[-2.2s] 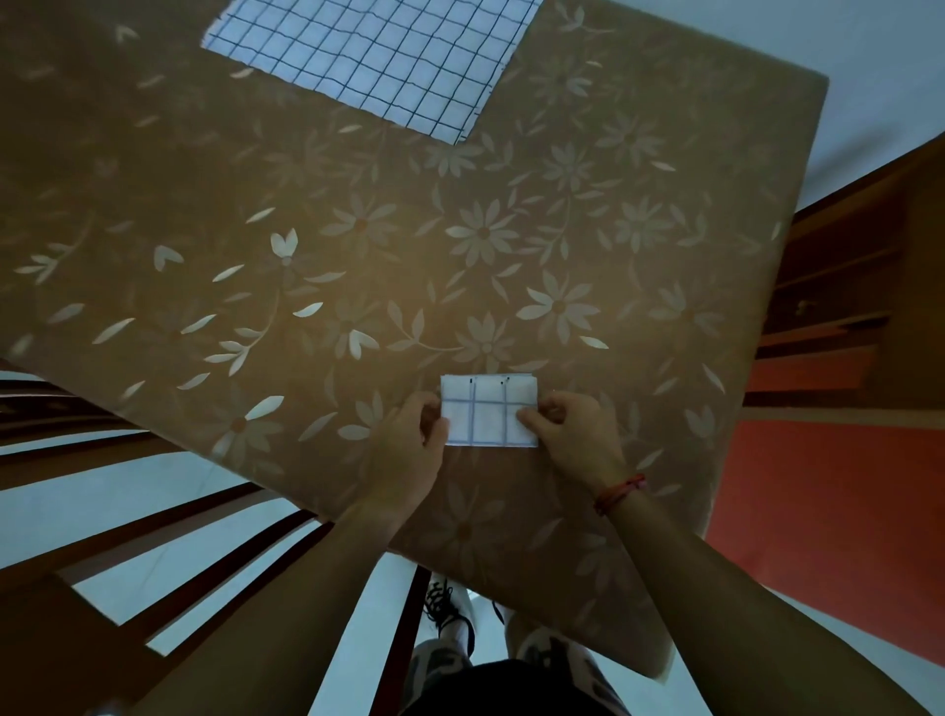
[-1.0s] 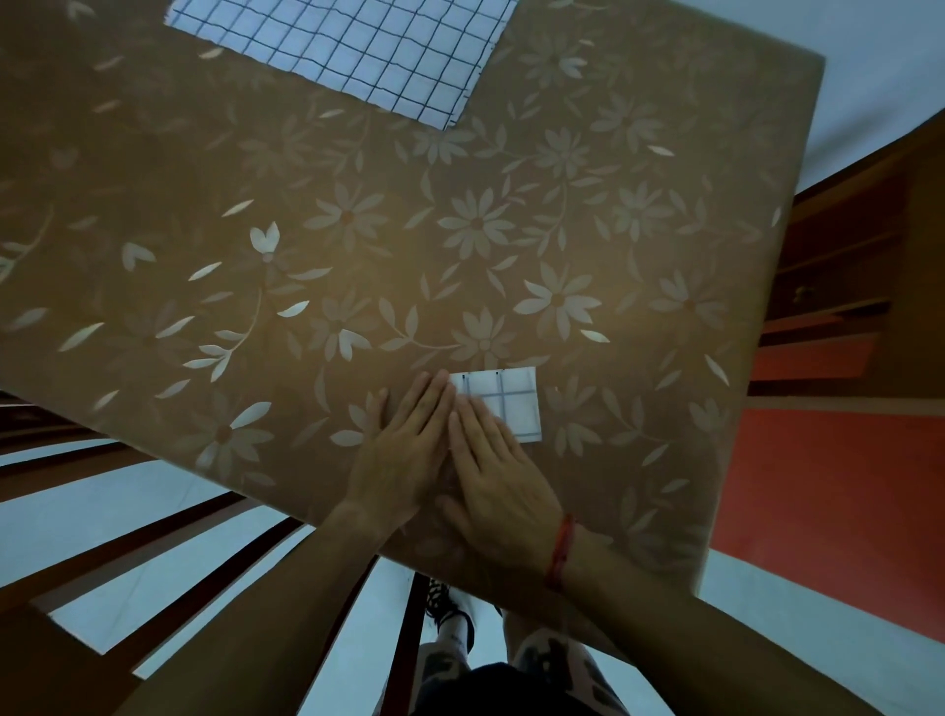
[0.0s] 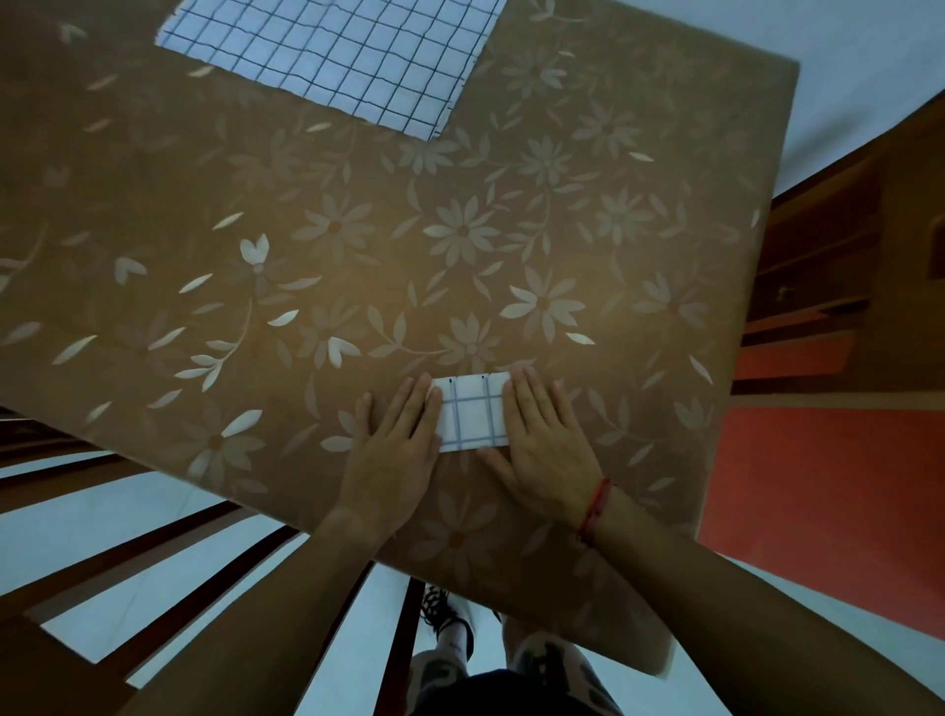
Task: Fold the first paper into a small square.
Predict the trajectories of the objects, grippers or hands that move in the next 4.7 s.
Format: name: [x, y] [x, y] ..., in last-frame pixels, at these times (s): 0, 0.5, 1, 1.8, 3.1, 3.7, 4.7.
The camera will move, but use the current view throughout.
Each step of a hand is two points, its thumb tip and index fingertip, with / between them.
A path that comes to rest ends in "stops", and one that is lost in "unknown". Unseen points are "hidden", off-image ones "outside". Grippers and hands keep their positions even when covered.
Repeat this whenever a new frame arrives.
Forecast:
small folded white grid paper: [474, 412] [475, 415] [488, 443] [619, 382] [581, 302] stops
left hand: [435, 435]/[429, 393] [429, 414]/[441, 384] [448, 424]/[454, 416] [564, 367]/[572, 365] [537, 280]/[530, 277] [552, 307]/[553, 276] [526, 269]/[541, 276]
right hand: [480, 442]/[514, 388] [493, 400]/[500, 350] [535, 438]/[533, 431] [660, 387]/[658, 376] [625, 303]/[631, 301] [560, 312]/[577, 275] [650, 305]/[634, 308]

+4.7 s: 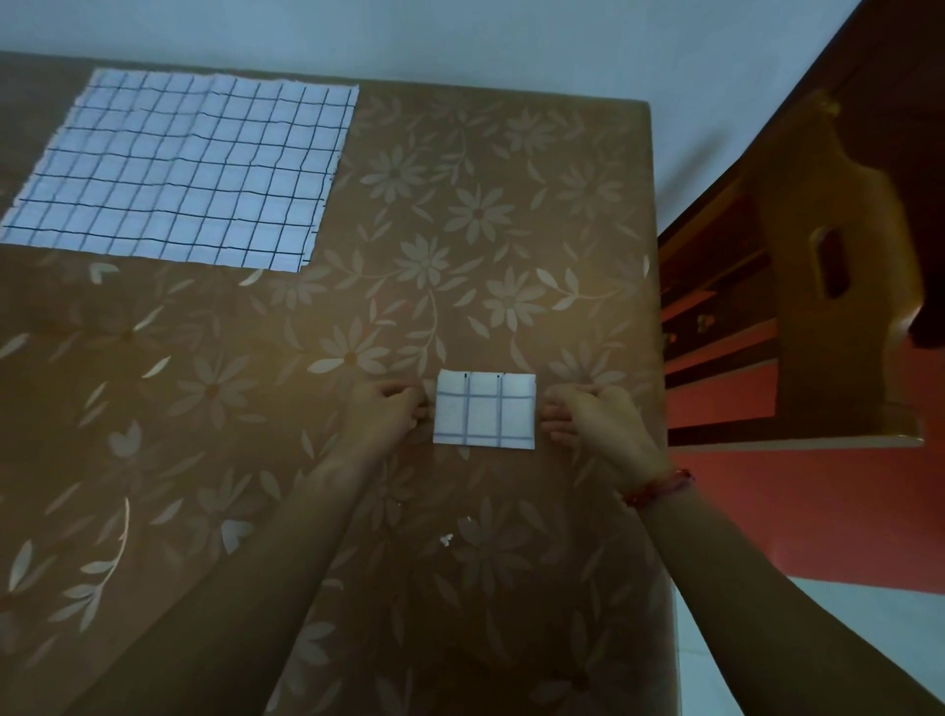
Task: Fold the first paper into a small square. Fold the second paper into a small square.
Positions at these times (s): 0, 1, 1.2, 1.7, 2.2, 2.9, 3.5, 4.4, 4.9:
left hand: [416, 392]/[432, 399] [409, 410]/[425, 408] [392, 434]/[404, 436] [260, 554]/[259, 508] outside unknown
right hand: [555, 396]/[541, 401] [551, 404]/[538, 408] [552, 416]/[539, 427] [436, 478]/[448, 438] [237, 564]/[251, 457] unknown

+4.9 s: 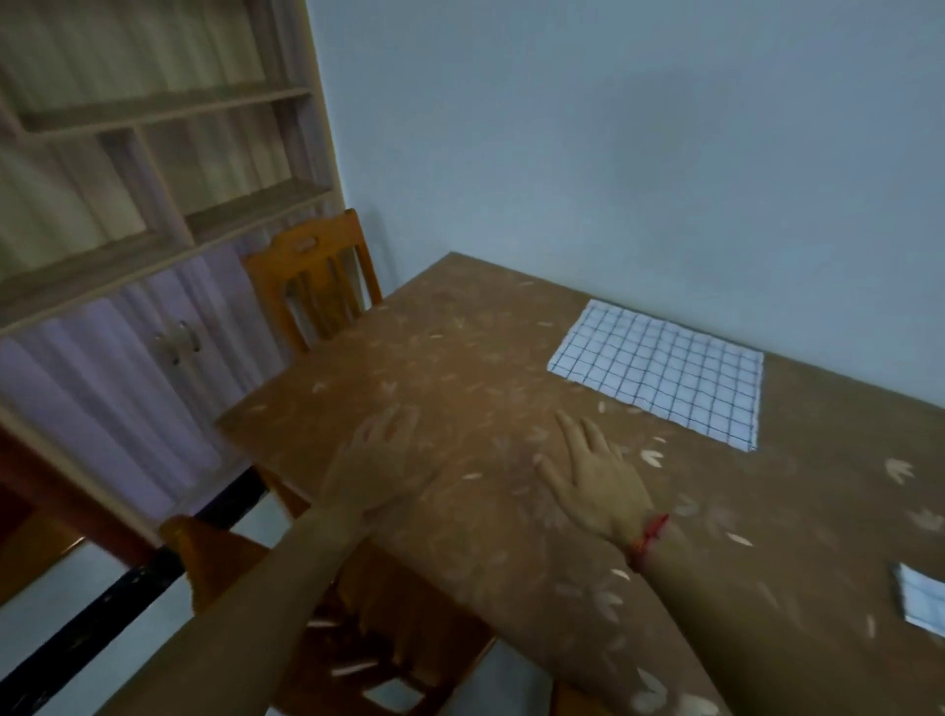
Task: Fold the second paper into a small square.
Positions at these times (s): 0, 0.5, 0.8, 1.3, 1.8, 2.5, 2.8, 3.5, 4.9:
white grid paper sheet: [663, 369] [663, 369] [663, 369] [663, 369] [663, 369] [652, 370] [652, 369] [631, 378] [546, 453]
left hand: [444, 448]/[415, 408] [492, 419]/[494, 395] [523, 403]/[524, 394] [566, 400]/[560, 391] [599, 381]/[591, 358] [594, 375]/[591, 377] [596, 365]/[593, 369] [562, 366]/[560, 365] [470, 468]/[470, 469]
right hand: [537, 451]/[560, 408] [586, 455]/[615, 437] [616, 455]/[641, 442] [660, 434]/[687, 428] [681, 417]/[707, 408] [684, 418]/[697, 417] [650, 413]/[687, 401] [679, 435]/[683, 438] [595, 540]/[605, 546]

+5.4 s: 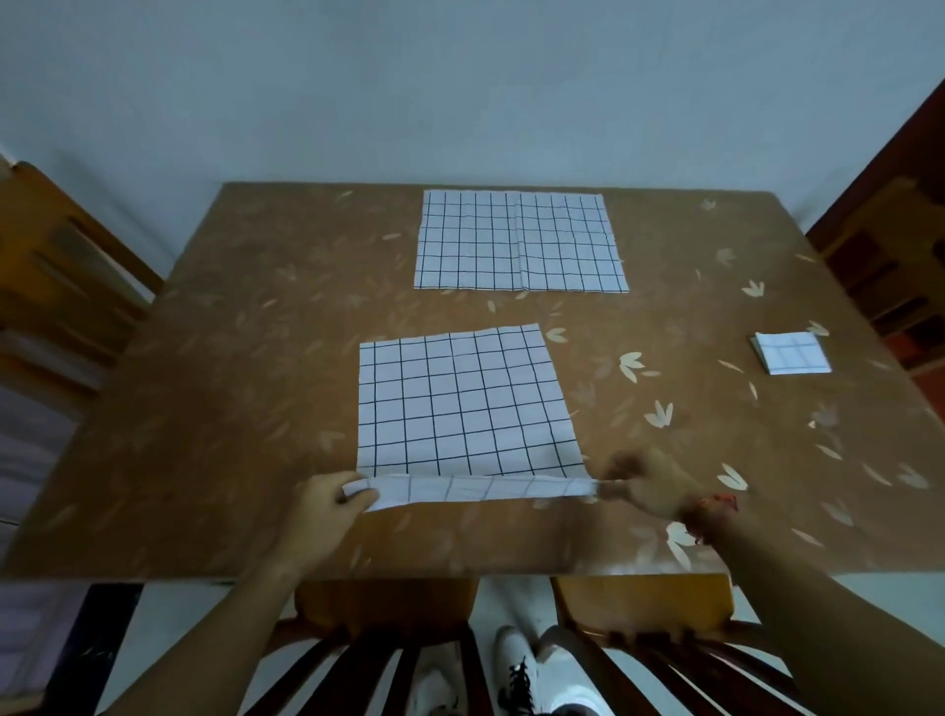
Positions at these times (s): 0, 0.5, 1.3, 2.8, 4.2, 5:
white grid paper sheet: [464, 416] [475, 456] [452, 432] [447, 436] stops
left hand: [375, 489]/[370, 503] [368, 450]/[372, 449] [353, 449]/[338, 434] [441, 512]/[444, 496] [433, 527]/[430, 489] [385, 536]/[351, 502]

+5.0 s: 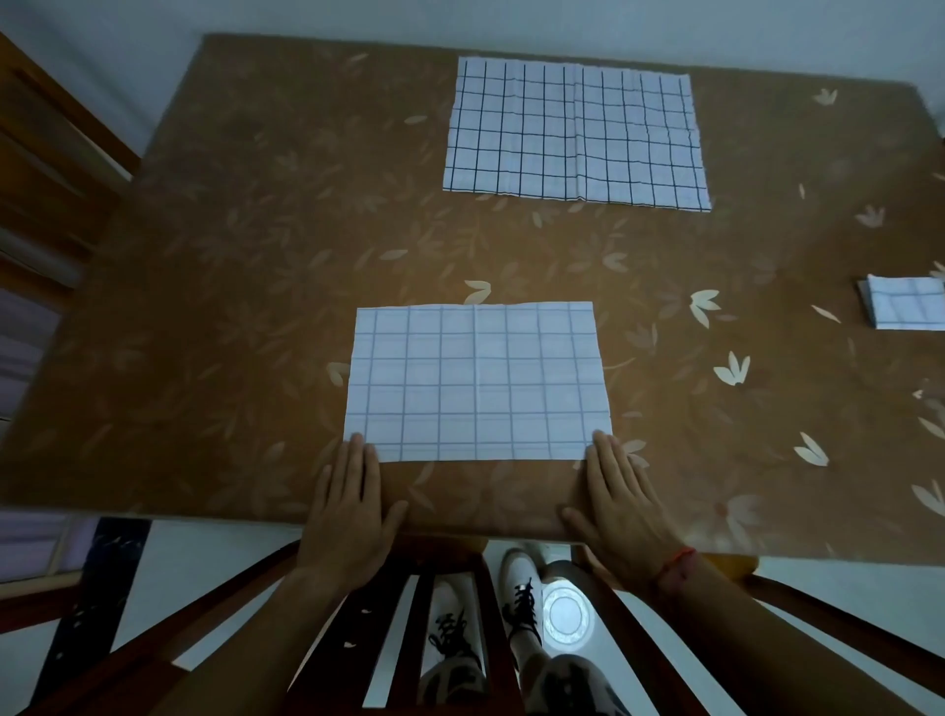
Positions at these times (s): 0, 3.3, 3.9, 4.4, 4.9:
white grid paper sheet: [477, 382] [526, 401] [516, 399] stops
left hand: [404, 493]/[365, 447] [448, 433]/[441, 464] [449, 434]/[441, 406] [459, 433]/[453, 398] [453, 437]/[448, 398]
right hand: [566, 498]/[595, 454] [600, 409]/[602, 395] [588, 410]/[601, 418] [584, 400]/[599, 411] [584, 400]/[601, 409]

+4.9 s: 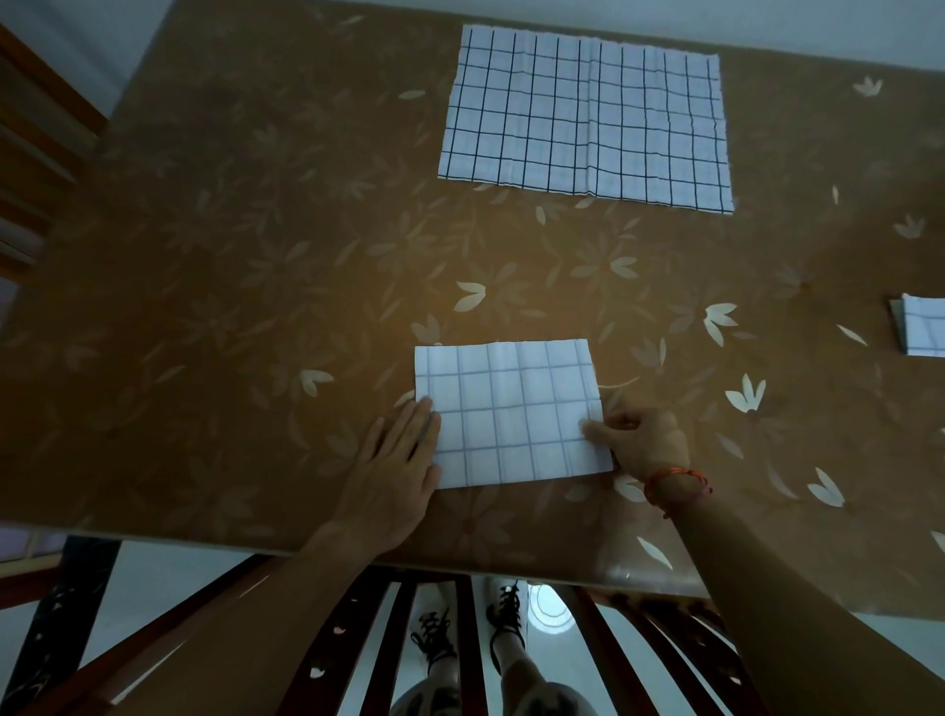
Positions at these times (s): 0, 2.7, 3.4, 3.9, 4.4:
white grid paper sheet: [509, 413] [512, 412] [540, 414] [531, 440] [531, 472]
left hand: [434, 460]/[431, 414] [442, 455]/[428, 399] [517, 520]/[506, 445] [497, 513]/[513, 458] [455, 543]/[479, 488]
right hand: [581, 423]/[599, 435] [601, 418]/[603, 414] [612, 461]/[622, 474] [574, 555]/[587, 508] [623, 575]/[627, 535]

